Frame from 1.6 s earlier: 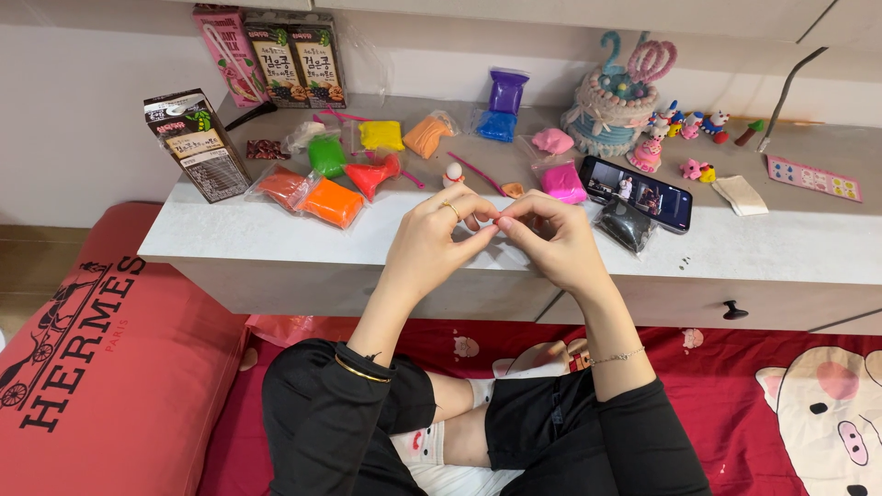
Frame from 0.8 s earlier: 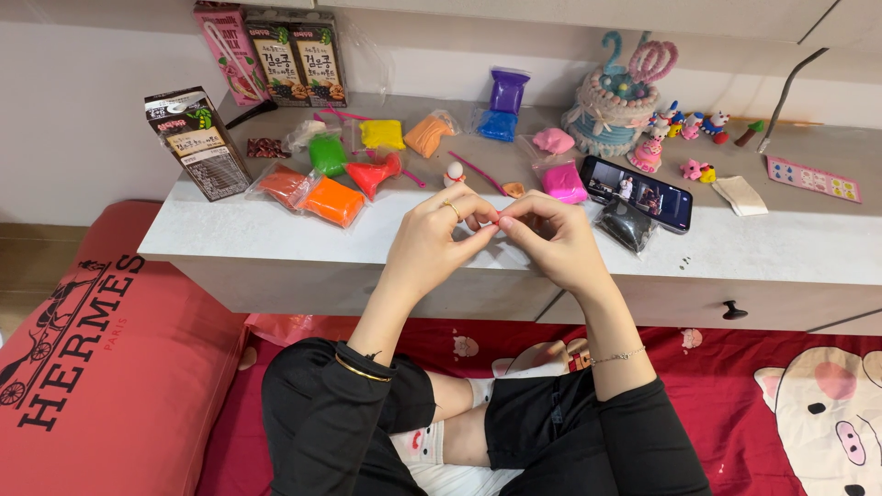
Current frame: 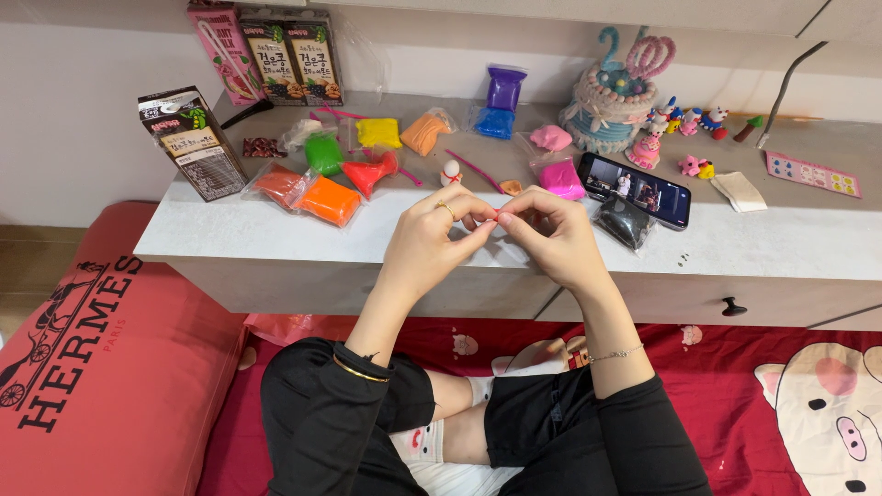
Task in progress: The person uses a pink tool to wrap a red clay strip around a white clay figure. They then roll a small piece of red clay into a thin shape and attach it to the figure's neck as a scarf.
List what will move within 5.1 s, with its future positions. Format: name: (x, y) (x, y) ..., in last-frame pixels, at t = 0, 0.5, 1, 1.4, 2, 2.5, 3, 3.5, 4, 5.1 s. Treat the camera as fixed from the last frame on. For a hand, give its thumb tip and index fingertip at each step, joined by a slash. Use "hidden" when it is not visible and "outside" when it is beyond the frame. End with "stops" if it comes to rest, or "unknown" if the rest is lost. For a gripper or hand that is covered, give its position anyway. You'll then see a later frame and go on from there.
small red clay piece: (495, 215) (513, 207) (512, 207) stops
left hand: (489, 224)/(493, 220) (514, 248)/(513, 209) (509, 237)/(511, 205) (502, 225)/(507, 210) (498, 213)/(505, 209) (502, 211)/(505, 203) (503, 212)/(507, 203) (503, 220)/(509, 207) stops
right hand: (501, 218)/(498, 219) (513, 207)/(509, 209) (516, 207)/(506, 210) (517, 212)/(505, 211) (517, 214)/(505, 213) (514, 209)/(509, 208) (510, 210)/(509, 208) (512, 209)/(516, 212) stops

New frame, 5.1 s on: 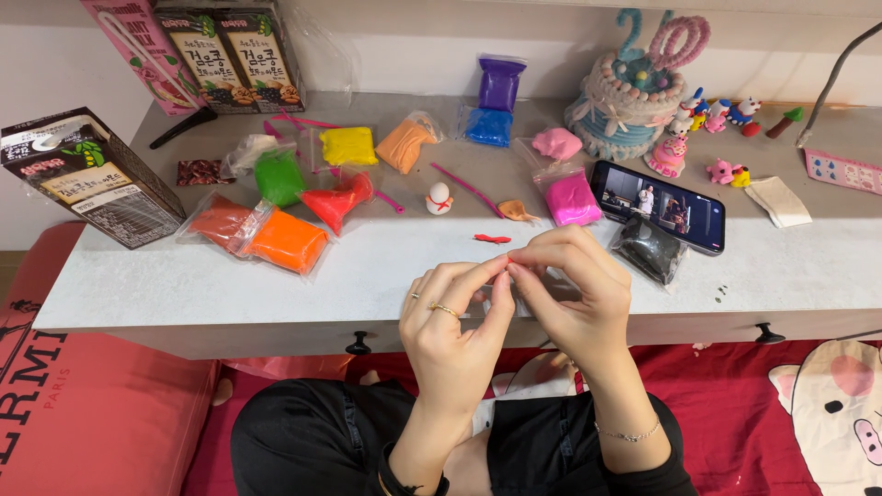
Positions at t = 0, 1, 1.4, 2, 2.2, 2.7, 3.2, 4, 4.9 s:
left hand: (499, 272)/(506, 261) (497, 271)/(504, 260) (494, 267)/(501, 258) (500, 266)/(499, 264) (497, 265)/(498, 265) (499, 266)/(500, 265) (497, 292)/(499, 258) (494, 290)/(497, 262) (495, 269)/(497, 269)

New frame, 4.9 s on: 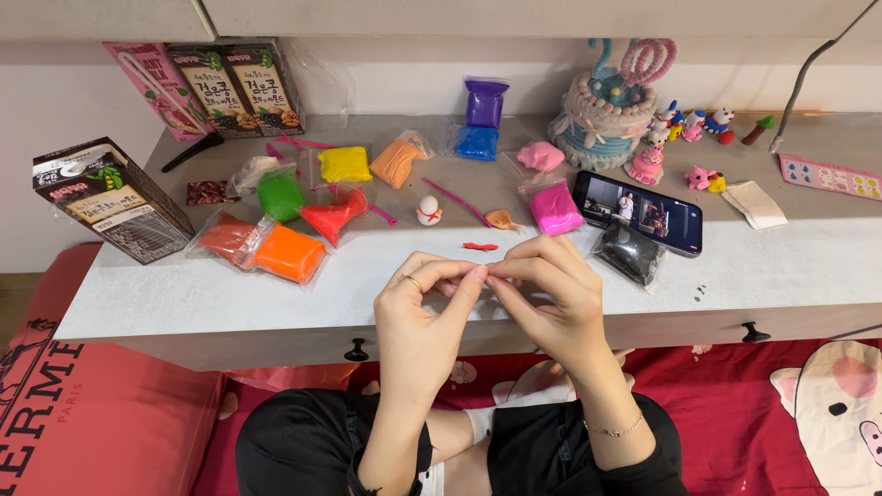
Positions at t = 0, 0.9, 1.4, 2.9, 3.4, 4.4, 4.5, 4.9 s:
small red clay piece: (487, 273) (484, 270) (484, 270) (484, 267) (484, 267) (534, 480) (535, 466) (512, 314)
white clay snowman with red scarf: (429, 211) (429, 211) (429, 211) (429, 211) (425, 206) (506, 492) (504, 482) (475, 326)
left hand: (480, 272)/(481, 272) (474, 266)/(475, 266) (473, 264)/(479, 268) (426, 236)/(425, 194) (430, 231)/(426, 197) outside/(495, 440) (516, 492)/(496, 430) (485, 349)/(473, 289)
right hand: (491, 268)/(486, 271) (489, 271)/(485, 268) (491, 268)/(484, 270) (488, 264)/(485, 266) (487, 266)/(482, 267) (538, 472)/(555, 489) (536, 462)/(553, 478) (519, 308)/(522, 317)

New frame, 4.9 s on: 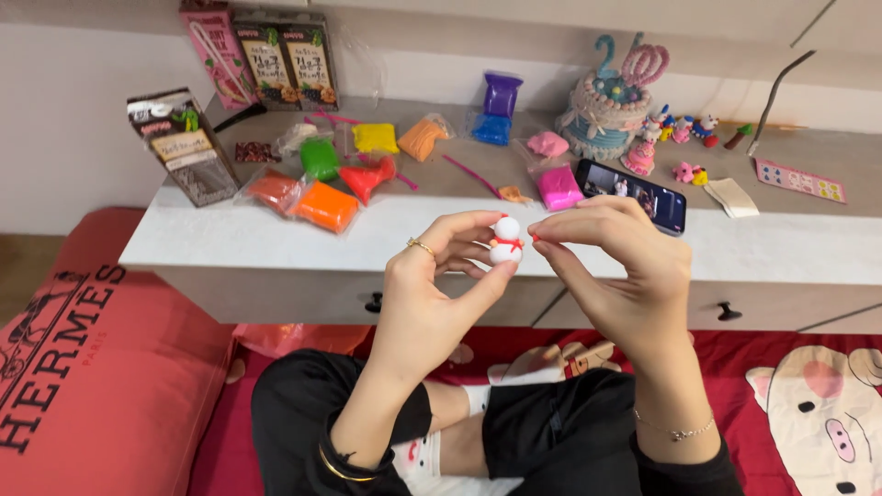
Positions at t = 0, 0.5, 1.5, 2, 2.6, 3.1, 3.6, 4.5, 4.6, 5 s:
small red clay piece: (533, 238) (505, 196) (492, 194) stops
white clay snowman with red scarf: (506, 241) (485, 192) (478, 184) (479, 184) (479, 183) (480, 183) (480, 184) (478, 180) (480, 182) (484, 189)
left hand: (510, 266)/(502, 220) (489, 219)/(484, 188) (482, 212)/(481, 181) (482, 212)/(481, 182) (483, 212)/(482, 182) (483, 212)/(482, 182) (484, 214)/(483, 183) (481, 209)/(475, 174) (481, 210)/(474, 175) (487, 218)/(481, 182)
right hand: (538, 235)/(542, 239) (507, 195)/(511, 197) (499, 190)/(501, 195) (498, 193)/(498, 196) (495, 194)/(499, 196) (496, 194)/(500, 197) (495, 193)/(499, 197) (506, 190)/(497, 189) (502, 192)/(496, 190) (492, 193)/(498, 190)

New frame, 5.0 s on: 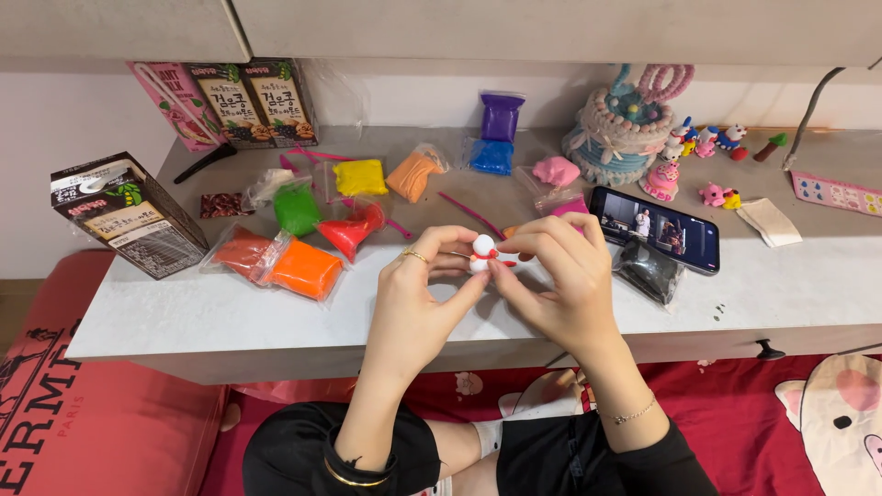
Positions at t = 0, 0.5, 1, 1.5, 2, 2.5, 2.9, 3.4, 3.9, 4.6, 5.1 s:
right hand: (492, 250)/(499, 249) (495, 247)/(499, 252) (497, 246)/(500, 253) (495, 247)/(499, 254) (510, 247)/(502, 246) (507, 254)/(502, 254) (503, 257)/(495, 257) (507, 259)/(496, 258) (509, 259)/(500, 260) (509, 250)/(502, 248) (501, 251)/(499, 253)

